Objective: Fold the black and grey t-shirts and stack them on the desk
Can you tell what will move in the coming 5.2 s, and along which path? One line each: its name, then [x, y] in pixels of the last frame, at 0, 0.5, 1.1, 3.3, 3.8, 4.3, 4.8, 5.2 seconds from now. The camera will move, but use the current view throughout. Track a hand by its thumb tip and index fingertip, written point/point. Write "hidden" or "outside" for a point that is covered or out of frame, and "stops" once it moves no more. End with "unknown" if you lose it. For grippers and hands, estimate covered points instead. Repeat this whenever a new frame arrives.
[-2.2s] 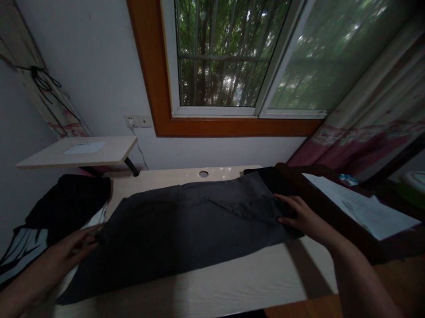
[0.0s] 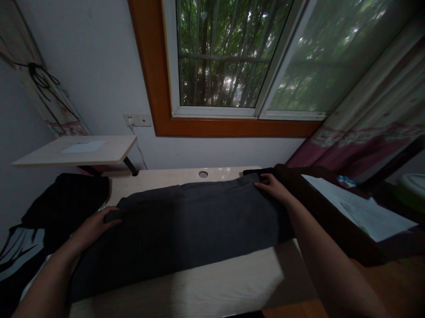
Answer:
dark grey t-shirt: [187, 226] [188, 219] stops
left hand: [121, 218]/[120, 212] [114, 196]/[112, 197] [120, 191]/[117, 193] [113, 217]/[114, 210] [132, 194]/[133, 190] [126, 191]/[126, 192] [142, 191]/[145, 183] [167, 203]/[167, 191]
right hand: [255, 184]/[259, 180] [262, 173]/[265, 175] [258, 173]/[259, 173] [268, 188]/[268, 183] [254, 179]/[253, 176] [258, 173]/[259, 174] [243, 177]/[242, 171] [217, 202]/[217, 190]

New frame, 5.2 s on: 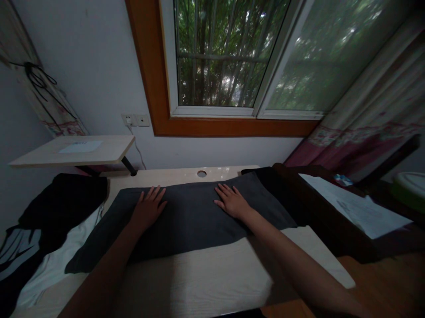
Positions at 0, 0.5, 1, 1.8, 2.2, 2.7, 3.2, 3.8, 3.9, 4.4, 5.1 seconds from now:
left hand: [166, 203]/[166, 190] [141, 199]/[143, 190] [138, 198]/[140, 190] [136, 208]/[139, 200] [134, 207]/[139, 199] [134, 207]/[140, 198] [134, 207]/[140, 198] [134, 206]/[139, 196] [133, 203]/[137, 193] [124, 195]/[123, 187] [133, 196]/[137, 189]
right hand: [216, 201]/[216, 190] [248, 187]/[250, 179] [262, 191]/[264, 184] [266, 192]/[264, 183] [221, 217]/[215, 205] [233, 219]/[227, 207] [231, 210]/[229, 199] [219, 194]/[217, 187] [221, 194]/[218, 186] [225, 194]/[221, 188] [227, 194]/[223, 186]

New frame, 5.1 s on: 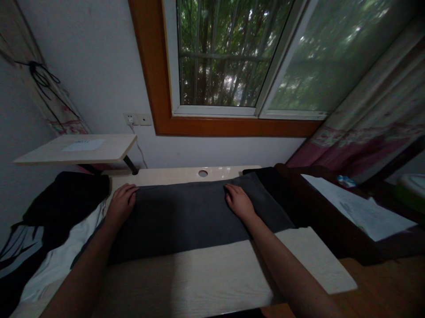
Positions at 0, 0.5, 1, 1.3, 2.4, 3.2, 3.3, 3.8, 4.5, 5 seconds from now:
left hand: [134, 194]/[138, 188] [141, 200]/[143, 190] [140, 199]/[142, 190] [140, 200]/[142, 190] [139, 199]/[141, 190] [139, 200]/[141, 190] [139, 199]/[141, 190] [151, 204]/[154, 197] [176, 205]/[178, 191] [159, 201]/[156, 189]
right hand: [228, 194]/[224, 186] [240, 176]/[240, 169] [250, 176]/[252, 176] [254, 174]/[256, 175] [265, 194]/[268, 187] [271, 195]/[274, 190] [269, 196]/[272, 191] [266, 191]/[265, 182] [198, 201]/[200, 188] [223, 192]/[225, 183]

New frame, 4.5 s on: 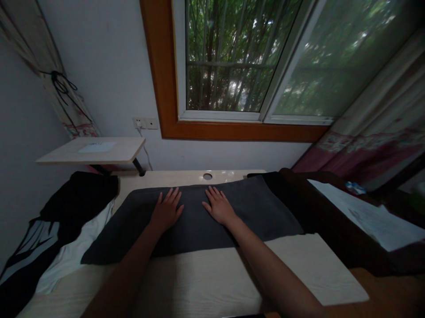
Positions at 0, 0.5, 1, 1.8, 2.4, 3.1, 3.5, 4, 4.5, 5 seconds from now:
left hand: [182, 206]/[184, 193] [165, 202]/[162, 191] [160, 202]/[158, 189] [186, 201]/[186, 188] [172, 199]/[170, 187] [159, 202]/[156, 190] [143, 205]/[138, 192] [150, 212]/[147, 198] [157, 222]/[157, 207] [157, 222]/[156, 207]
right hand: [203, 203]/[206, 191] [228, 195]/[230, 187] [230, 195]/[231, 186] [195, 199]/[196, 188] [217, 193]/[219, 183] unknown

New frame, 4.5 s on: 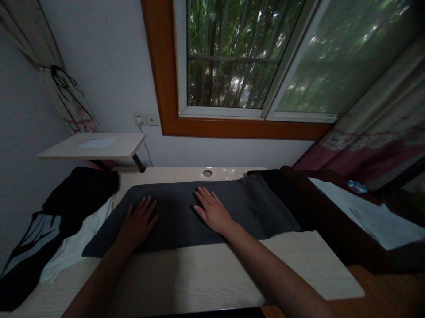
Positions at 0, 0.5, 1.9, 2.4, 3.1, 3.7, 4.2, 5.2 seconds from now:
left hand: [156, 217]/[156, 202] [156, 217]/[156, 203] [178, 204]/[176, 191] [167, 204]/[166, 191] [162, 204]/[160, 191] [161, 204]/[160, 192] [161, 204]/[160, 191] [153, 247]/[162, 221]
right hand: [196, 209]/[195, 194] [210, 216]/[210, 202] [234, 210]/[235, 199] [234, 210]/[235, 199] [234, 211]/[234, 198] [195, 210]/[194, 196] [210, 195]/[209, 185] [226, 189]/[225, 181]

